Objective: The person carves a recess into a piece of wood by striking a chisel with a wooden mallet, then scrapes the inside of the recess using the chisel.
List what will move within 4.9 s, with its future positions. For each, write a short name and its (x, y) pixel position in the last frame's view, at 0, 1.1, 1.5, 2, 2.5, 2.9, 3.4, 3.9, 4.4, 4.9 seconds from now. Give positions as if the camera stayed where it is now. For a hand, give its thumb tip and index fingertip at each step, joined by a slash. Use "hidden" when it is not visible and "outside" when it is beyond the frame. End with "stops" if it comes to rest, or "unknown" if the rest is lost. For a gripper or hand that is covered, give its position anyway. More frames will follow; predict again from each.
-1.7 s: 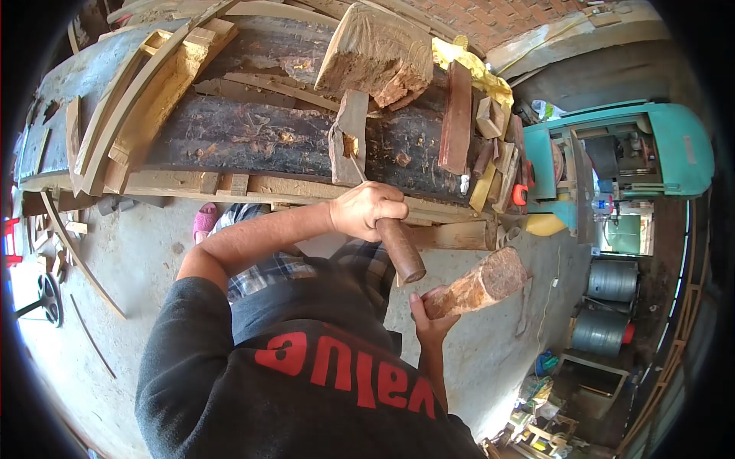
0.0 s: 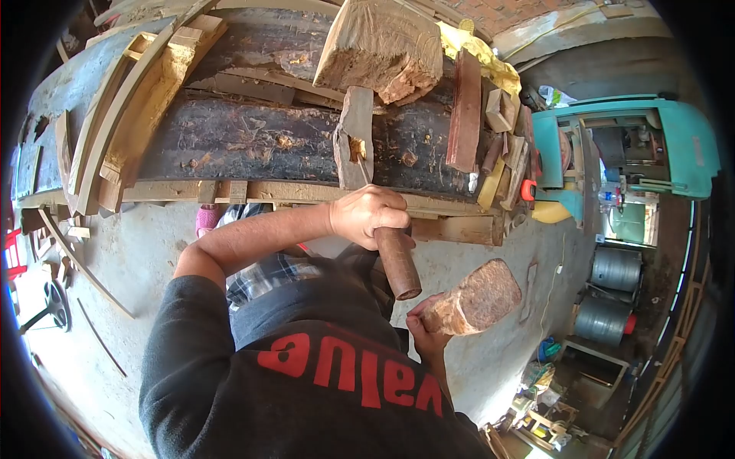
wooden-handled chisel: (388, 239) (389, 238) (384, 241) (389, 238) (411, 236) (410, 219) (394, 230) (416, 228) (408, 220) (407, 226)
wooden club mallet: (462, 310) (431, 302) (440, 283) (475, 368) (469, 305) (469, 315) (460, 295) (479, 303) (452, 287) (491, 340)
left hand: (403, 249)/(394, 227) (406, 248)/(394, 228) (402, 251)/(390, 231) (403, 246)/(391, 223) (415, 237)/(416, 222) (415, 226)/(418, 208) (410, 235)/(396, 216) (426, 234)/(421, 217) (414, 229)/(415, 209) (415, 232)/(408, 217)
right hand: (407, 317)/(423, 309) (398, 306)/(421, 292) (402, 306)/(421, 295) (415, 317)/(431, 317) (417, 310)/(434, 309) (414, 309)/(431, 302) (413, 302)/(425, 304) (427, 311)/(448, 298) (417, 303)/(435, 292) (429, 313)/(442, 307)

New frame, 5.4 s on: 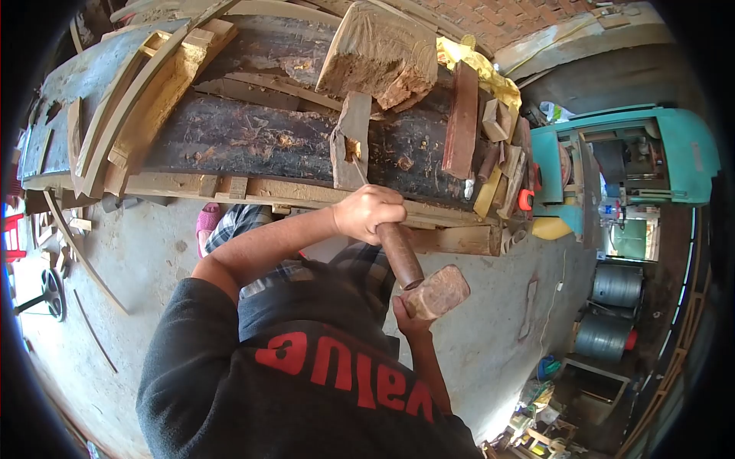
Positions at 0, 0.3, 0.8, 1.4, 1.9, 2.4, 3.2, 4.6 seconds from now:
wooden-handled chisel: (388, 233) (387, 237) (399, 207) (398, 226) (391, 230) (392, 226) (397, 210) (391, 217)
wooden club mallet: (430, 298) (453, 358) (473, 312) (442, 293) (488, 340) (429, 285) (463, 272) (489, 284)
left hand: (404, 239)/(389, 220) (401, 242)/(388, 223) (408, 215)/(401, 197) (403, 226)/(396, 212) (399, 231)/(391, 216) (400, 224)/(391, 211) (397, 212)/(398, 199) (394, 217)/(391, 203)
right hand: (403, 305)/(425, 292) (404, 319)/(428, 305) (417, 307)/(445, 290) (406, 302)/(417, 302) (412, 309)/(425, 308) (405, 298)/(423, 293) (425, 291)/(454, 275) (432, 295)/(461, 276)

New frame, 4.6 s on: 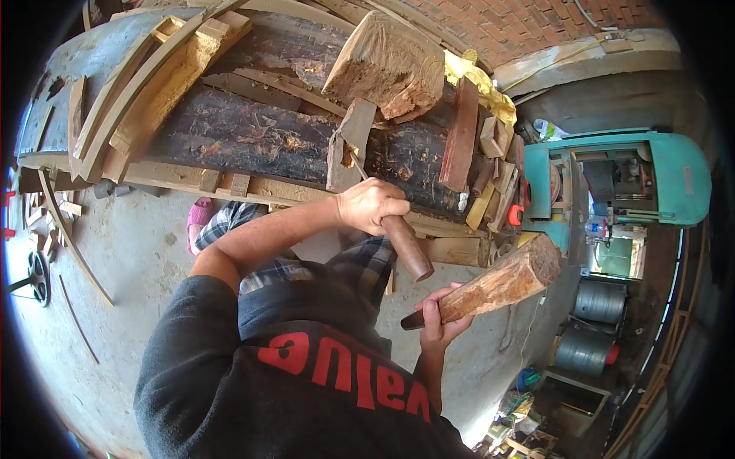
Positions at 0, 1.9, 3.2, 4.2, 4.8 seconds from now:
wooden club mallet: (482, 293) (422, 292) (436, 282) (479, 300) (441, 281)
right hand: (429, 301)/(456, 284) (388, 296)/(404, 284) (395, 294)/(405, 295) (421, 311)/(446, 295) (395, 300)/(415, 287)

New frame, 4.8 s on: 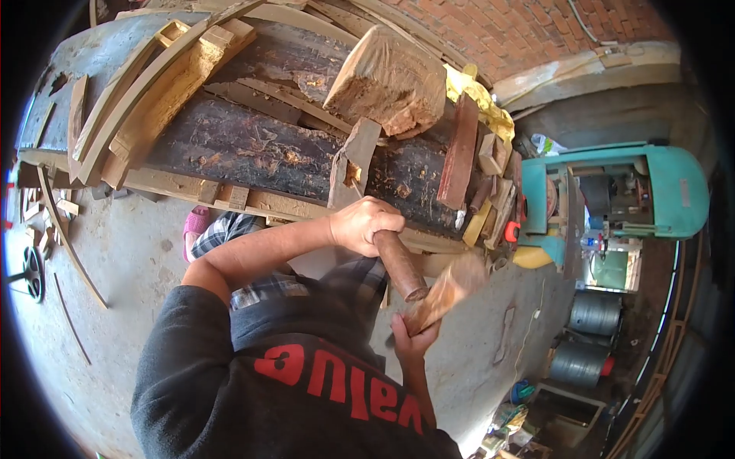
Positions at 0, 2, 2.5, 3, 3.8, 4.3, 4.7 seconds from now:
wooden-handled chisel: (386, 242) (369, 240) (371, 248) (387, 240) (383, 242) (402, 193) (329, 127)
wooden club mallet: (438, 299) (414, 312) (452, 327) (436, 344) (410, 312) (443, 294) (422, 242)
left hand: (392, 250)/(391, 233) (389, 255)/(375, 230) (388, 261)/(372, 237) (398, 247)/(387, 229) (392, 251)/(386, 234) (409, 203)/(408, 196) (373, 127)/(352, 127)
right hand: (392, 317)/(411, 305) (384, 321)/(397, 306) (395, 326)/(413, 314) (387, 326)/(409, 316) (382, 328)/(400, 317) (410, 310)/(430, 297) (411, 257)/(429, 249)

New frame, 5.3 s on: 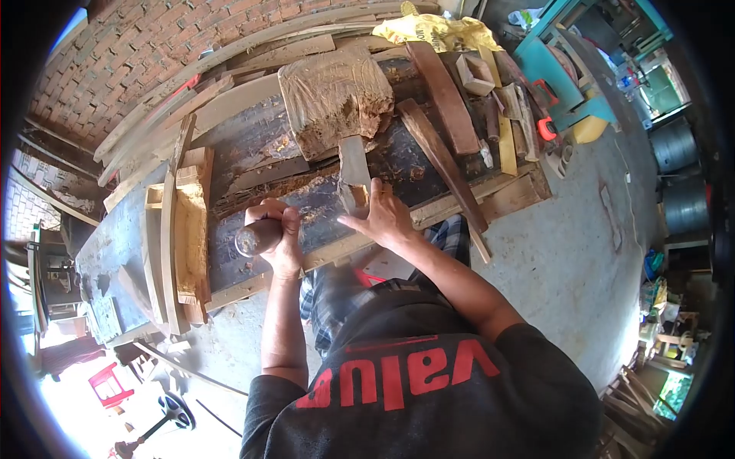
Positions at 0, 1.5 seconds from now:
wooden-handled chisel: (269, 228) (260, 266)
small wood piece with carved recess: (355, 180) (374, 178)
left hand: (294, 207)/(276, 215) (268, 241)/(256, 252)
right hand: (345, 220)/(380, 178) (379, 218)/(397, 177)

